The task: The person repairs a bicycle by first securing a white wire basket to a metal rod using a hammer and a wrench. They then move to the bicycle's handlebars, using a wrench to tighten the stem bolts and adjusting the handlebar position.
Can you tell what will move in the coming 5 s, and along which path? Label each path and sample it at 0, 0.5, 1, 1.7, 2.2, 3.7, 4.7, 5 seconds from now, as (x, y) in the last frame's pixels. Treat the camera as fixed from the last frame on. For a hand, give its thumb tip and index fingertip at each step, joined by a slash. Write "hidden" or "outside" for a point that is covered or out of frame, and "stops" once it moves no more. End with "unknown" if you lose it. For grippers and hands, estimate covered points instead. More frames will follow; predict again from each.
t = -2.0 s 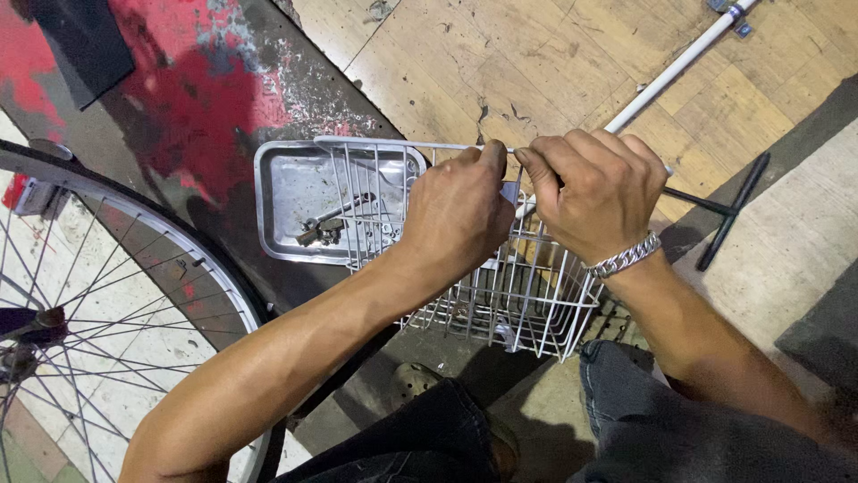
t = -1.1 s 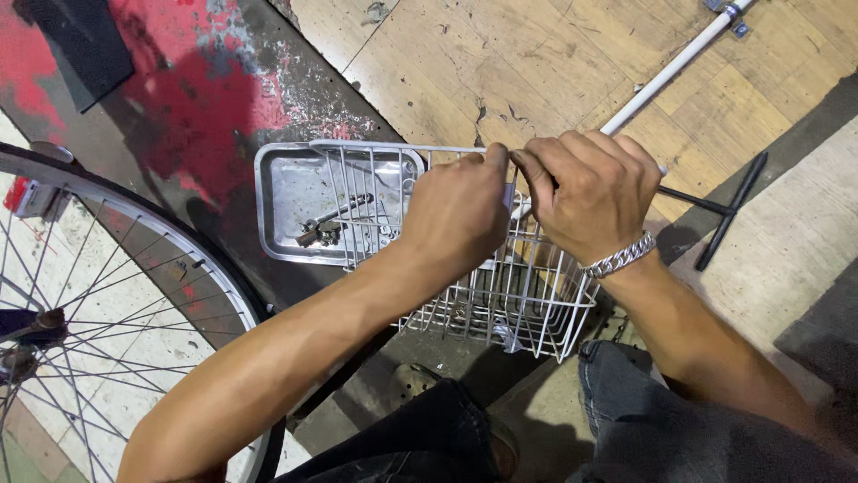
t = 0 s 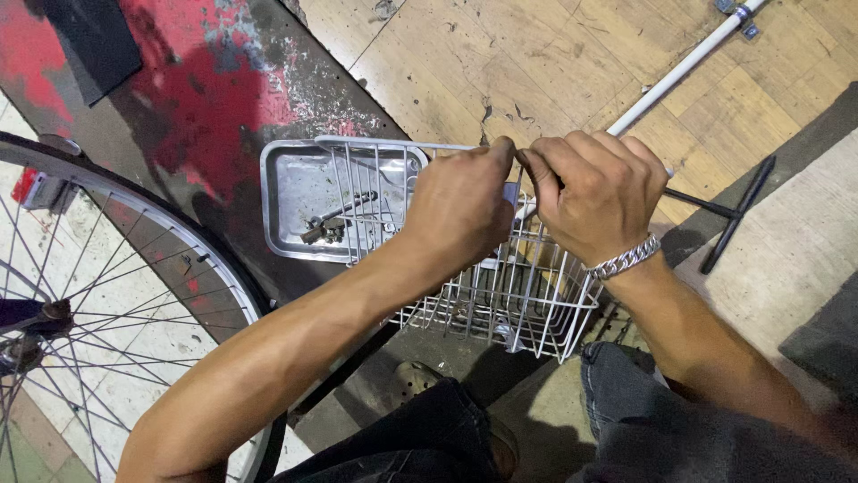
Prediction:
white wire basket: (489, 258) (477, 249) (479, 252) (476, 255) (476, 251) (486, 282) (503, 287) (500, 291)
small white paper strip: hidden hidden hidden hidden (493, 250) (529, 441) stops
left hand: (488, 193)/(498, 163) (454, 151)/(444, 146) (505, 221)/(501, 177) (506, 199)/(497, 191) (487, 272)/(488, 252) (442, 208)/(413, 197) (468, 199)/(444, 209) (459, 206)/(444, 208)
right hand: (524, 150)/(539, 152) (515, 151)/(532, 148) (511, 149)/(530, 148) (510, 153)/(532, 152) (507, 159)/(526, 158) (524, 232)/(538, 174) (554, 222)/(565, 212) (553, 222)/(563, 215)

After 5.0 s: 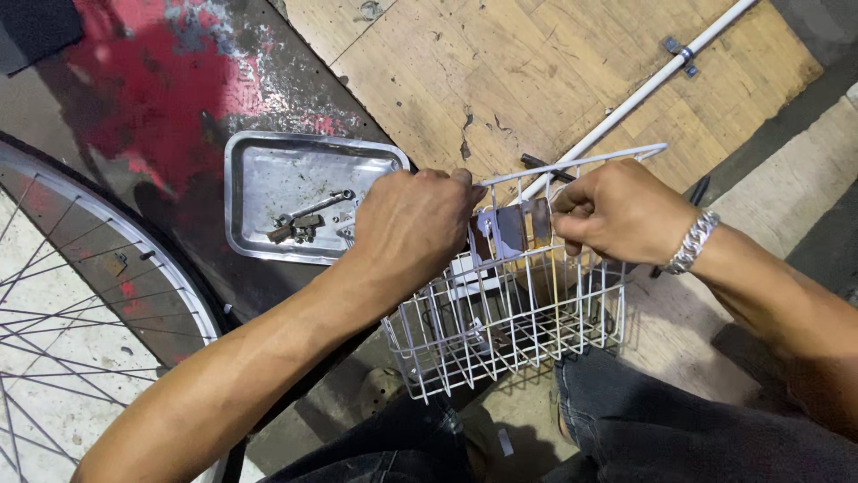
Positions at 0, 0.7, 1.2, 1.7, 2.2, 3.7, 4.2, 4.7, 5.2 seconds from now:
white wire basket: (507, 282) (499, 270) (489, 277) (517, 260) (569, 242) stops
torn white hook-shaped tag: (487, 231) (487, 231) (487, 231) (487, 231) (593, 188) stops
left hand: (470, 198)/(451, 200) (462, 187)/(433, 198) (459, 219)/(425, 210) (490, 206)/(475, 172) (551, 192)/(547, 172) (529, 198)/(527, 188) (522, 225)/(517, 197) (536, 218)/(531, 196) (546, 207)/(537, 190)
right hand: (551, 218)/(556, 214) (565, 332)/(566, 332) (486, 197)/(495, 177) (549, 176)/(557, 174) (622, 197)/(616, 178) (616, 200)/(616, 187) (621, 202)/(599, 177) (629, 212)/(593, 195) (620, 211)/(587, 184)

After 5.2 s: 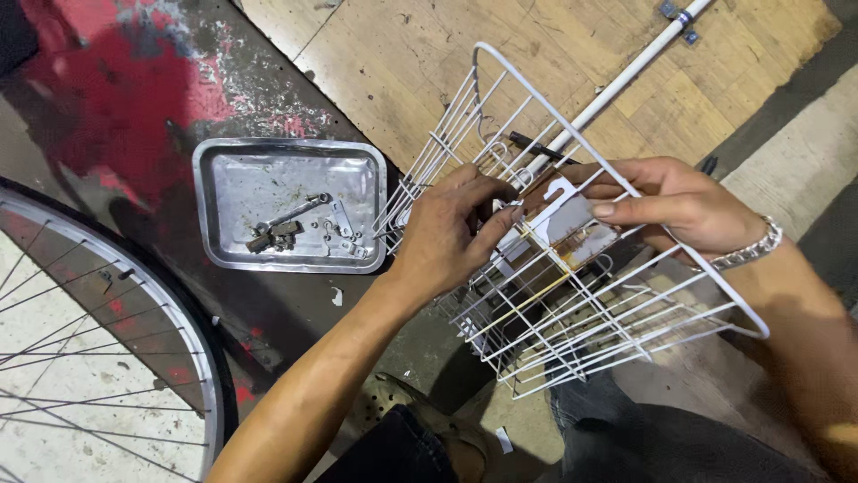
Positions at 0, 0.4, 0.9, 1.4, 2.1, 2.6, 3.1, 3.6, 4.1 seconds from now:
torn white hook-shaped tag: (547, 208) (553, 199) (553, 202) (573, 218) (538, 238) (419, 315) hidden hidden hidden
left hand: (517, 214)/(508, 194) (544, 207)/(542, 181) (532, 214)/(543, 195) (565, 226)/(566, 203) (526, 255)/(524, 239) (471, 300)/(465, 299) (542, 249)/(530, 223) (548, 262)/(528, 248) (514, 291)/(511, 281)
right hand: (602, 212)/(568, 179) (599, 211)/(574, 196) (593, 219)/(563, 196) (595, 219)/(565, 197) (595, 220)/(569, 199) (598, 227)/(573, 209) (585, 235)/(557, 228) (582, 243)/(553, 228) (593, 237)/(569, 234)

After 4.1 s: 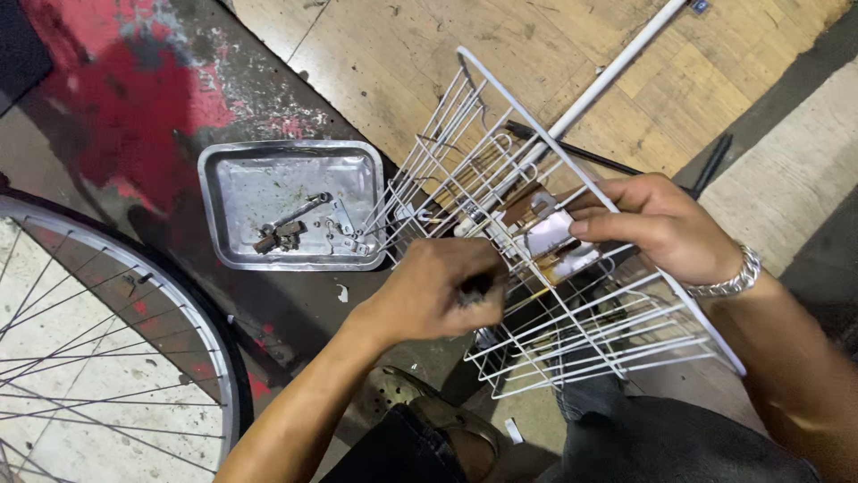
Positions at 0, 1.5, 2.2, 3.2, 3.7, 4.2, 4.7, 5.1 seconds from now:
white wire basket: (543, 244) (562, 206) (479, 35) outside stops
black T-handle socket wrench: (617, 166) (617, 166) (617, 166) (696, 166) (676, 193) stops
left hand: (499, 287)/(497, 276) (490, 207)/(422, 90) (417, 150)/(418, 128) (446, 166)/(416, 173) (495, 78)/(484, 103) unknown
right hand: (582, 227)/(559, 225) (622, 206)/(602, 184) (548, 175)/(549, 138) (652, 211)/(683, 166) (579, 121)/(582, 105) unknown

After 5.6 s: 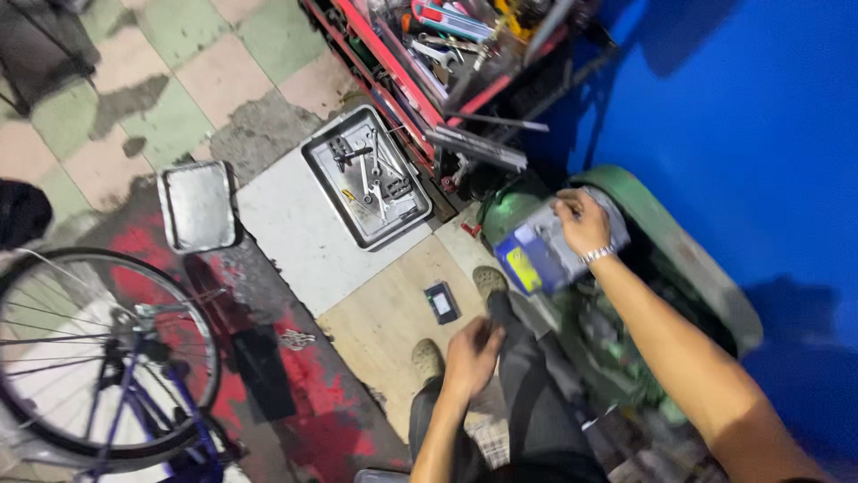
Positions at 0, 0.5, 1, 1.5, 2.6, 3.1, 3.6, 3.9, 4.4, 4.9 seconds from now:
white wire basket: (491, 440) (491, 440) (491, 440) (491, 440) (450, 437) (407, 378) (411, 375) (415, 379) stops
hammer with dark wooden handle: hidden (561, 136) (591, 144) (525, 342) (515, 477) (498, 426) (463, 402) (465, 396) stops
left hand: (501, 333)/(494, 332) (488, 335)/(487, 339) (484, 338)/(480, 340) (523, 454)/(518, 451) (445, 452)/(446, 429) (412, 400)/(396, 381) stops
right hand: (563, 206)/(564, 199) (528, 119)/(536, 112) (579, 160)/(589, 138) (512, 370)/(490, 343) outside (495, 445)/(495, 428) (460, 408)/(459, 396) (462, 402)/(465, 393) (464, 406)/(466, 396) (471, 403)/(473, 394)

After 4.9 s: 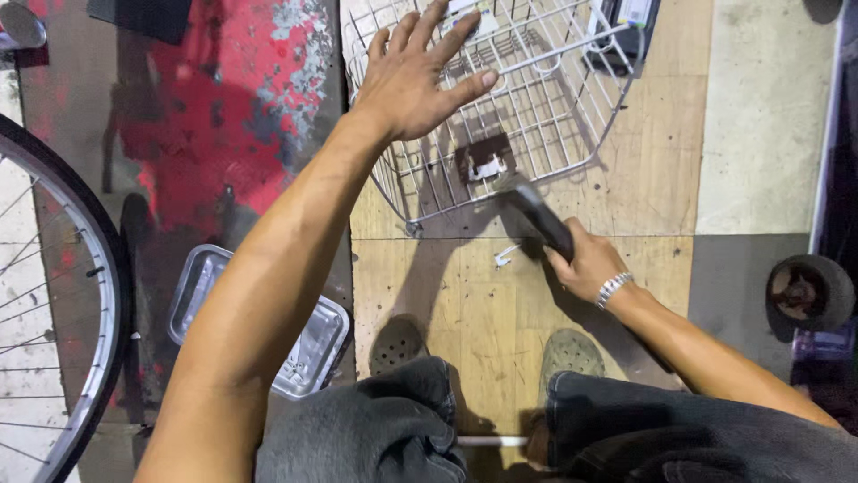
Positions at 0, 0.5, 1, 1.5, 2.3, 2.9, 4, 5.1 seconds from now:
white wire basket: (489, 101) (493, 99) (494, 100) (494, 104) (492, 109) (495, 108) (502, 103) (506, 103)
hammer with dark wooden handle: (558, 241) (566, 221) (532, 211) (518, 197) (526, 241) (536, 258) (594, 233) (556, 184)
left hand: (493, 86)/(475, 18) (493, 87)/(476, 18) (498, 86)/(480, 13) (496, 89)/(478, 18) (499, 90)/(479, 16) (500, 92)/(482, 23) (506, 90)/(488, 17) (507, 98)/(489, 26)
right hand: (553, 252)/(566, 237) (549, 229)/(568, 216) (523, 223)/(537, 203) (512, 214)/(524, 192) (525, 261)/(534, 241) (535, 274)/(544, 255) (579, 241)/(591, 226) (540, 196)/(556, 183)

